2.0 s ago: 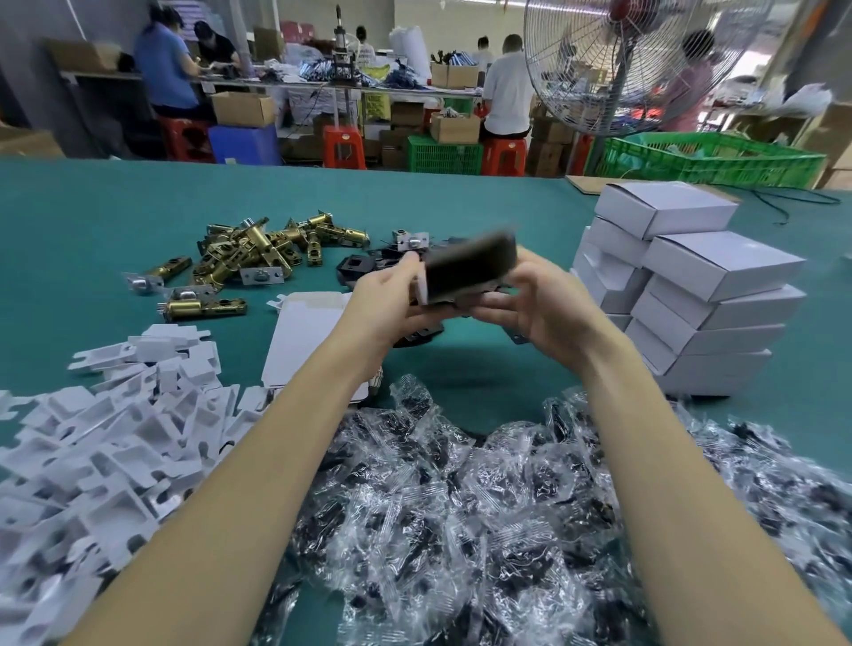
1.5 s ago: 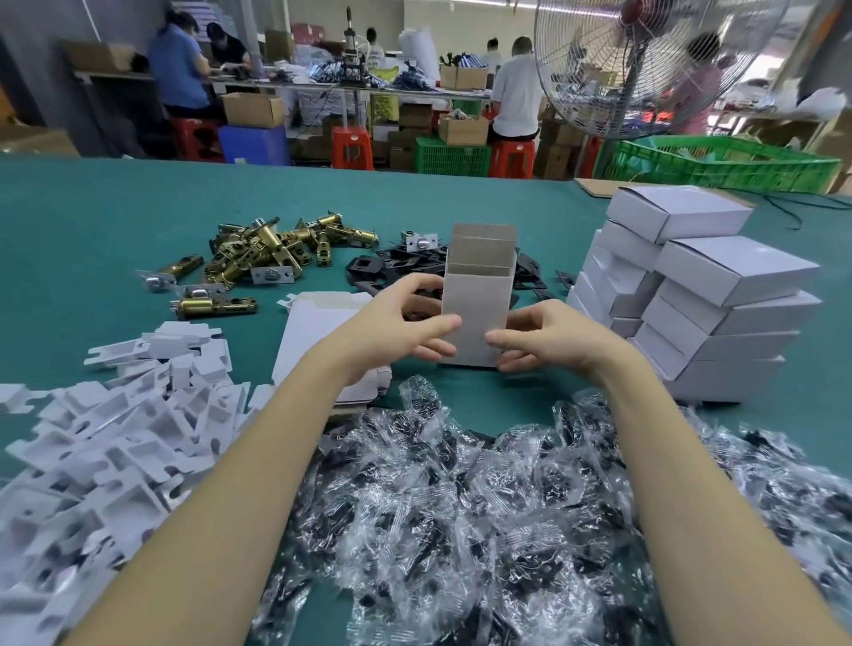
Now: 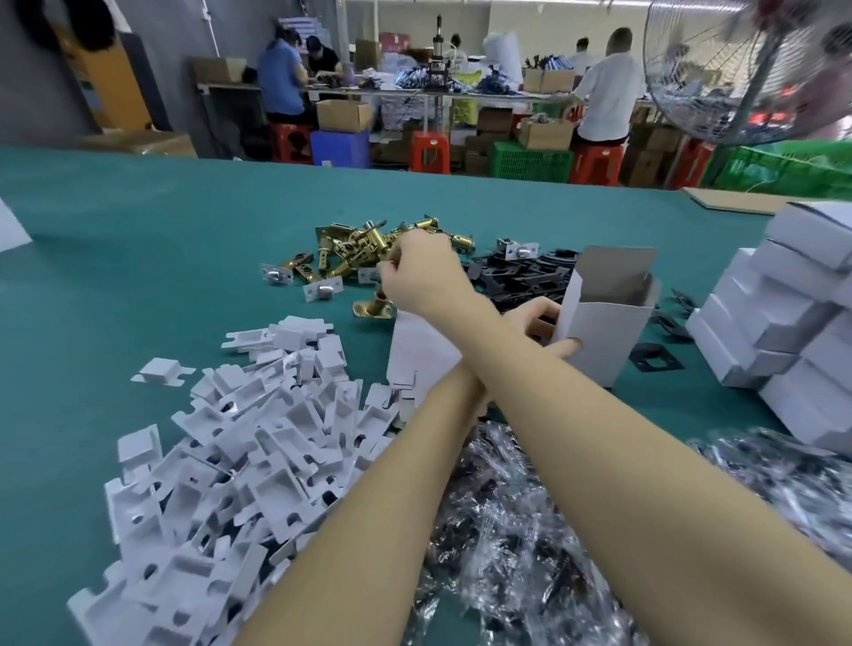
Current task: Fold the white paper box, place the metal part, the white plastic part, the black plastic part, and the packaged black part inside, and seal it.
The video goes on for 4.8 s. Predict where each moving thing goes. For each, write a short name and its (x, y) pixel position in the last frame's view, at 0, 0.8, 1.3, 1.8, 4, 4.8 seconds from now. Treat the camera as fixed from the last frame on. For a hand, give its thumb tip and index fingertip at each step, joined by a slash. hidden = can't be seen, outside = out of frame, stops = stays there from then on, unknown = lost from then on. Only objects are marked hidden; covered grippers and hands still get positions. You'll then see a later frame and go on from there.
brass metal latch: (378, 308) (429, 201) (669, 248) (605, 297) hidden hidden
white plastic part: hidden (364, 406) (364, 406) (364, 406) (505, 290) hidden
right hand: (388, 262)/(395, 275) (468, 189)/(467, 191) (684, 174)/(683, 186) (577, 257)/(581, 264) (515, 273)/(510, 270) (693, 256)/(651, 256)

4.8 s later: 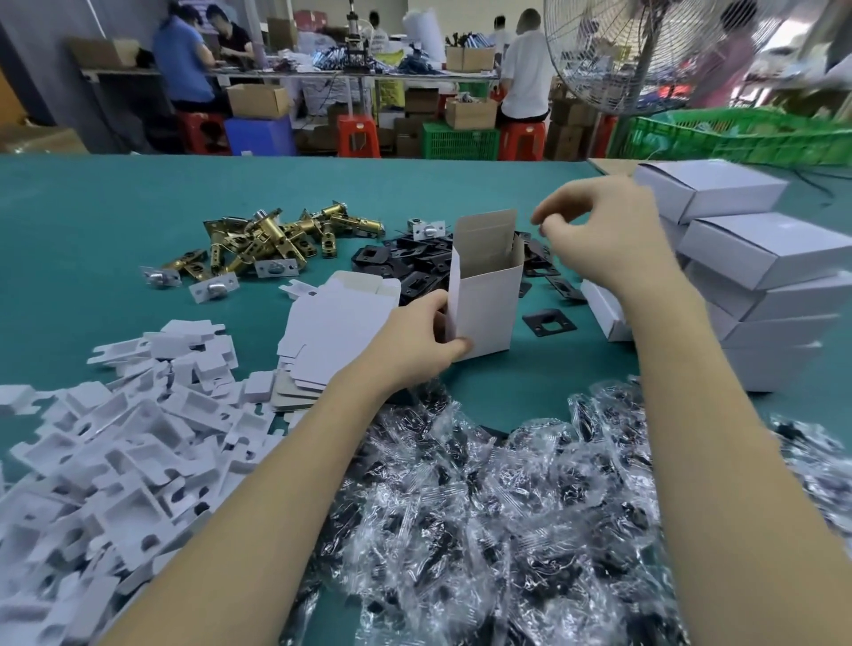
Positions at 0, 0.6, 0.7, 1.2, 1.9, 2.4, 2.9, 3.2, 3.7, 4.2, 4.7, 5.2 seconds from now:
white paper box: (485, 296) (478, 307) (480, 307) (483, 308) (486, 311) (492, 314) (488, 262) (479, 281) (474, 286) (482, 305) stops
black plastic plate: (549, 322) (552, 346) (554, 347) (554, 294) (478, 260) hidden hidden hidden hidden hidden hidden hidden
black part in clear bag: (430, 400) (430, 400) (430, 400) (430, 400) (430, 400) (430, 400) (430, 400) (436, 413) (468, 318) (496, 261) hidden hidden
left hand: (468, 341)/(465, 309) (478, 345)/(474, 319) (477, 347)/(473, 322) (477, 354)/(475, 320) (478, 359)/(481, 322) (480, 367)/(485, 325) (463, 357)/(472, 328) (448, 353)/(482, 303) (457, 349)/(462, 319) (460, 349)/(471, 304) (461, 348)/(470, 304) (471, 297)/(461, 271)
right hand: (561, 220)/(525, 224) (540, 334)/(553, 324) (542, 338)/(559, 329) (553, 269)/(546, 259) (502, 246)/(482, 249) (542, 275)/(494, 285) (461, 370)/(427, 376) (434, 419)/(412, 405) (471, 326)/(471, 324) (514, 250)/(485, 250) (524, 271)/(478, 285) (530, 236)/(493, 238)

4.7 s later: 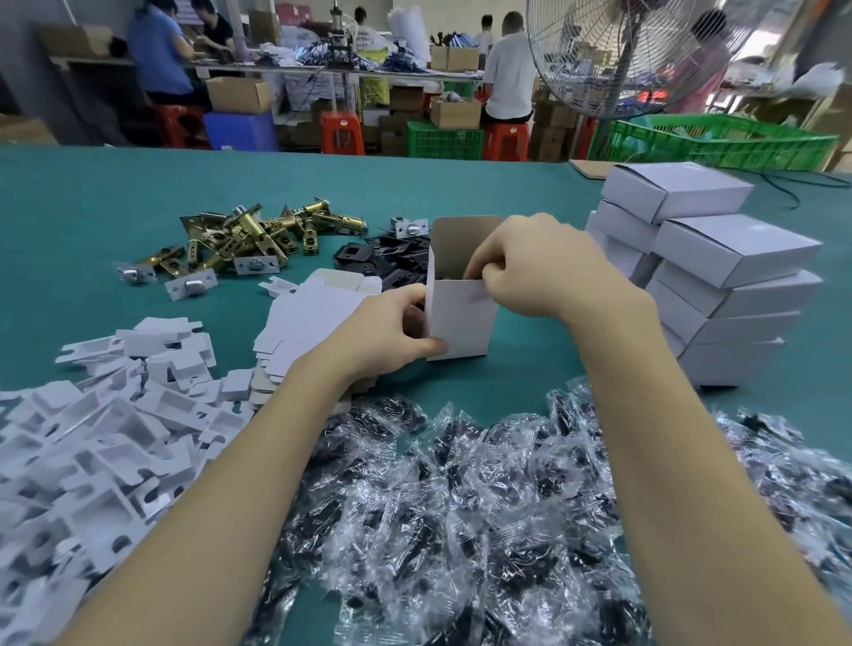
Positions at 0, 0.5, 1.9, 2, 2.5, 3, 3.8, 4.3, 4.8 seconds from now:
white paper box: (462, 304) (462, 303) (458, 310) (459, 310) (457, 307) (457, 312) (459, 319) (463, 308) (472, 287)
left hand: (442, 345)/(451, 301) (451, 294)/(441, 267) (425, 262)/(442, 255) (430, 262)/(445, 263) (440, 260)/(443, 251) (438, 267)/(445, 259) (447, 280)/(459, 271) (439, 249)/(431, 248) (437, 284)/(441, 289)
right hand: (503, 268)/(458, 282) (508, 233)/(473, 235) (482, 264)/(466, 253) (484, 265)/(468, 258) (482, 263)/(469, 248) (483, 271)/(469, 256) (473, 290)/(467, 267) (456, 232)/(459, 234) (499, 249)/(485, 255)

